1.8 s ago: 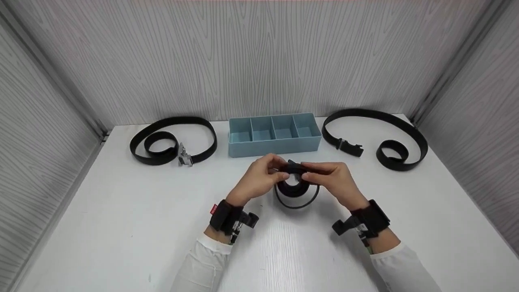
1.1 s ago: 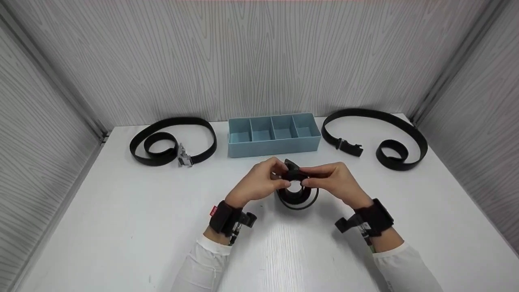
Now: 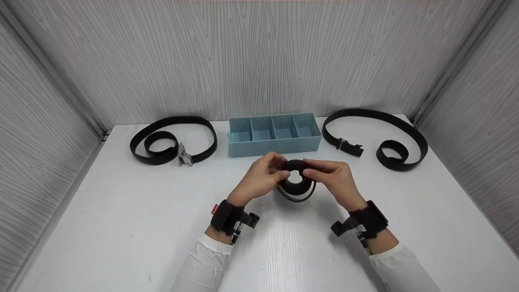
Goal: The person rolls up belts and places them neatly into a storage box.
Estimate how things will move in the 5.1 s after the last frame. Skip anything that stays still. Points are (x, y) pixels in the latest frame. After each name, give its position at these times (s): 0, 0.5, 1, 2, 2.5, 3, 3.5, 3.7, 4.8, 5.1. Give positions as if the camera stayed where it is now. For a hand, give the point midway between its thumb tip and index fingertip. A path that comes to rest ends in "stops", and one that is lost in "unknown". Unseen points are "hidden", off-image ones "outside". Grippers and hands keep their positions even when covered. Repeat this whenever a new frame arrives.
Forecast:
black belt with dark buckle: (296, 179) (296, 184) (293, 179) (291, 176) (292, 191) (291, 183) (293, 194) (293, 196) (292, 193) (288, 179)
left hand: (284, 163) (286, 167) (283, 162) (281, 159) (284, 170) (282, 162) (285, 173) (286, 175) (284, 170) (279, 160)
right hand: (301, 162) (300, 166) (299, 162) (301, 160) (298, 170) (299, 162) (297, 171) (296, 172) (296, 169) (297, 163)

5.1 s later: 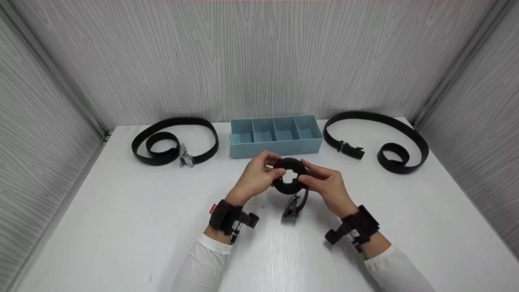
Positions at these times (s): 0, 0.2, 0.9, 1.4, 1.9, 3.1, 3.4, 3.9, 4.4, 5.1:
black belt with dark buckle: (289, 181) (291, 181) (292, 186) (293, 190) (292, 185) (293, 181) (296, 189) (294, 174) stops
left hand: (280, 161) (282, 162) (283, 164) (283, 170) (282, 164) (282, 163) (287, 174) (284, 162) (285, 160) (295, 162)
right hand: (298, 165) (300, 164) (299, 165) (298, 170) (298, 166) (299, 166) (299, 173) (302, 164) (305, 163) (306, 157)

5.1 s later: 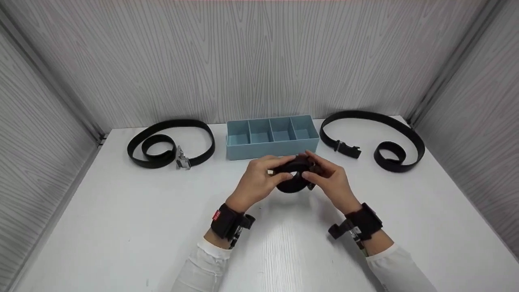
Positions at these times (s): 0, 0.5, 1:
black belt with dark buckle: (293, 175) (260, 128) (236, 123)
left hand: (291, 163) (253, 120) (232, 113)
right hand: (302, 158) (310, 149) (308, 152)

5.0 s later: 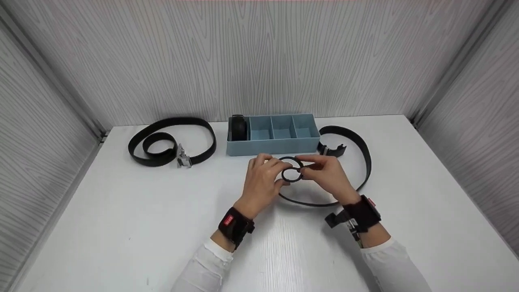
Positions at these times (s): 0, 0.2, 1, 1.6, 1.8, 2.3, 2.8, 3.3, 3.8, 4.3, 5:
left hand: (287, 170) (287, 169) (282, 165) (281, 173) (282, 170) (280, 166) (282, 171) (279, 167) (280, 167) (277, 166) (278, 163)
right hand: (295, 160) (292, 163) (293, 158) (288, 171) (289, 169) (293, 162) (289, 168) (291, 161) (288, 163) (288, 163) (291, 159)

